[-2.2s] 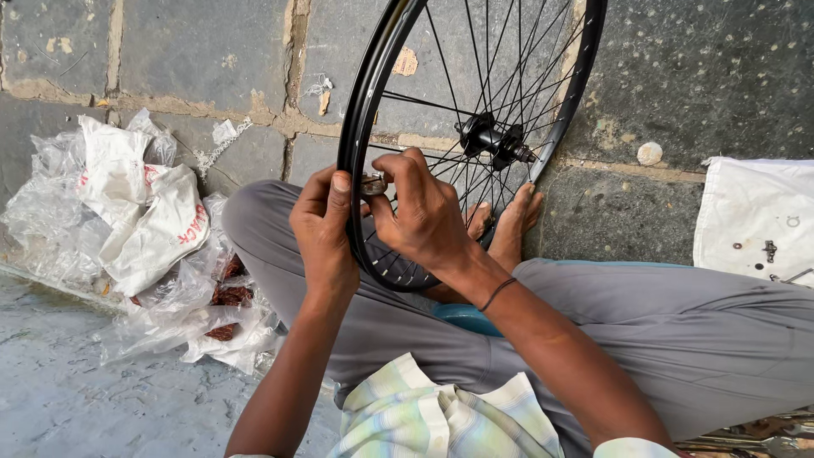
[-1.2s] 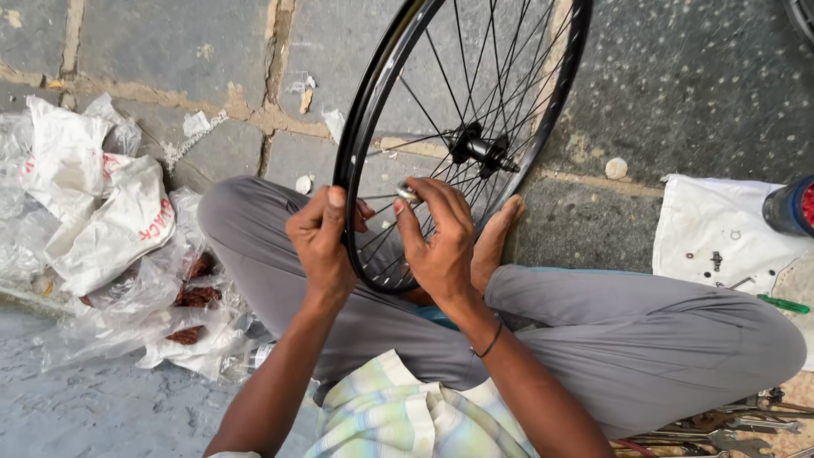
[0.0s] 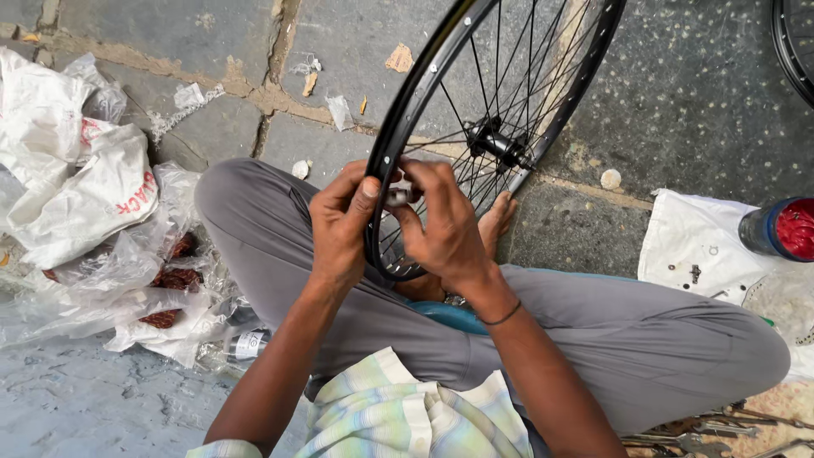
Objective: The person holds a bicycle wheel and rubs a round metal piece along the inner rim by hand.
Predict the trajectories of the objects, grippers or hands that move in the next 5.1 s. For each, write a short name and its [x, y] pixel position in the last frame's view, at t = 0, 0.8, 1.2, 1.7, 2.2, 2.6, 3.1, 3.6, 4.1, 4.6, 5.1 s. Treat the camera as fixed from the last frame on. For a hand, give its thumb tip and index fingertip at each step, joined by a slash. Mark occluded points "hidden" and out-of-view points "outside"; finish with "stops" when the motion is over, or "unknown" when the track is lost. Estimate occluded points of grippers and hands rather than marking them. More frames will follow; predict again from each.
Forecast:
black spoked bicycle wheel: [490, 136] [488, 131] [485, 133] [483, 133] [487, 136] [486, 131] [499, 139] [507, 129] [501, 123] [504, 126] [508, 129]
round metal spoke key: [401, 193] [389, 191] [383, 179] [379, 190] [378, 187] [378, 183] [391, 196] [419, 150] [381, 144] [392, 147] [391, 147]
left hand: [371, 189]/[387, 185] [362, 176]/[379, 184] [352, 173]/[375, 168] [350, 177]/[361, 183] [352, 174]/[357, 176] [347, 176]/[356, 175] [367, 176]/[367, 144] [372, 127]/[368, 86] [358, 131]/[348, 99] [363, 147]/[373, 139] [372, 139]/[385, 131]
right hand: [387, 206]/[404, 186] [385, 192]/[400, 183] [377, 189]/[396, 150] [376, 191]/[384, 185] [381, 201]/[389, 180] [400, 177]/[398, 157] [400, 195]/[405, 181] [405, 169]/[428, 148] [394, 162]/[377, 130] [394, 162]/[396, 148] [381, 162]/[407, 156]

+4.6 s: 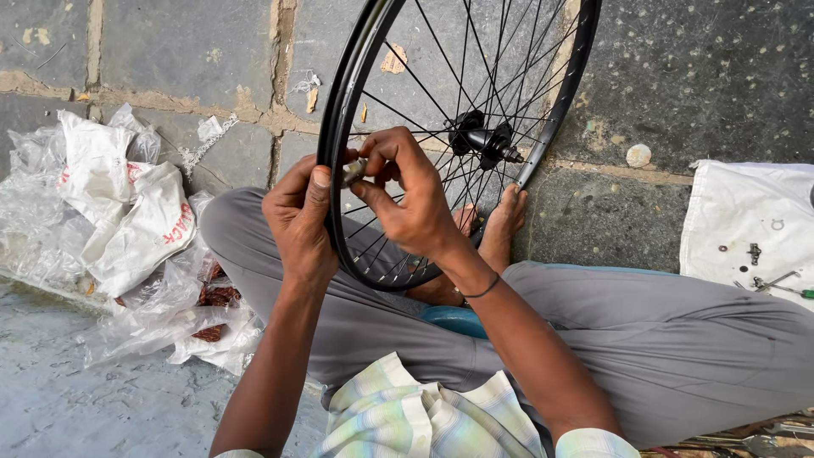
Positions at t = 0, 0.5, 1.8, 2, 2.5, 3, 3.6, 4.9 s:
black spoked bicycle wheel: [472, 134] [475, 136] [476, 144] [475, 143] [479, 147] [482, 151] [476, 147] [464, 136]
round metal spoke key: [355, 170] [353, 171] [364, 174] [363, 176] [366, 179] [373, 187] [378, 234] [355, 204]
left hand: [321, 176]/[339, 163] [328, 167]/[348, 155] [334, 176]/[356, 169] [332, 178]/[355, 173] [334, 177]/[352, 177] [345, 180]/[349, 176] [336, 231]/[370, 251] [326, 207]/[341, 193]
right hand: [360, 185]/[359, 172] [348, 186]/[368, 179] [352, 206]/[369, 177] [372, 195]/[384, 155] [380, 192]/[378, 172] [378, 201]/[379, 196] [391, 224]/[375, 200] [358, 227]/[363, 218]

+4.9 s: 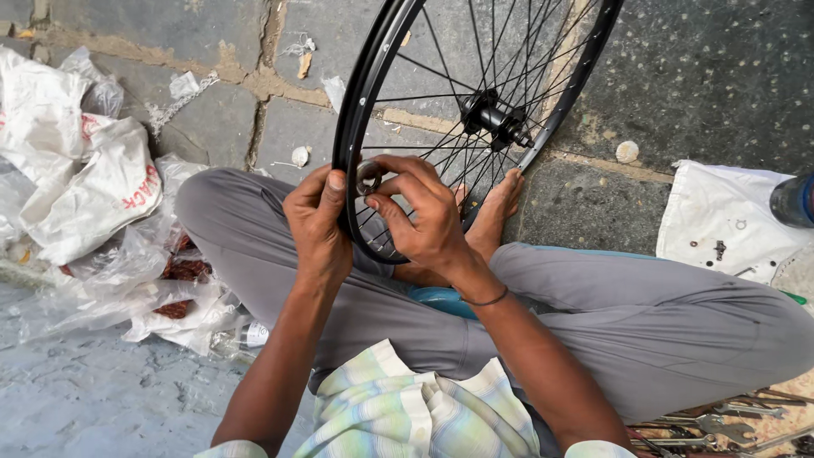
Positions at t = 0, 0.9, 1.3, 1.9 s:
black spoked bicycle wheel: [483, 113] [489, 107] [474, 120] [476, 134]
round metal spoke key: [368, 177] [377, 173] [415, 160] [373, 182]
left hand: [336, 178]/[349, 165] [351, 172]/[364, 162] [325, 138]/[354, 175] [337, 173]/[351, 173]
right hand: [370, 202]/[376, 192] [379, 174]/[386, 167] [405, 180]/[429, 154] [375, 189]/[381, 174]

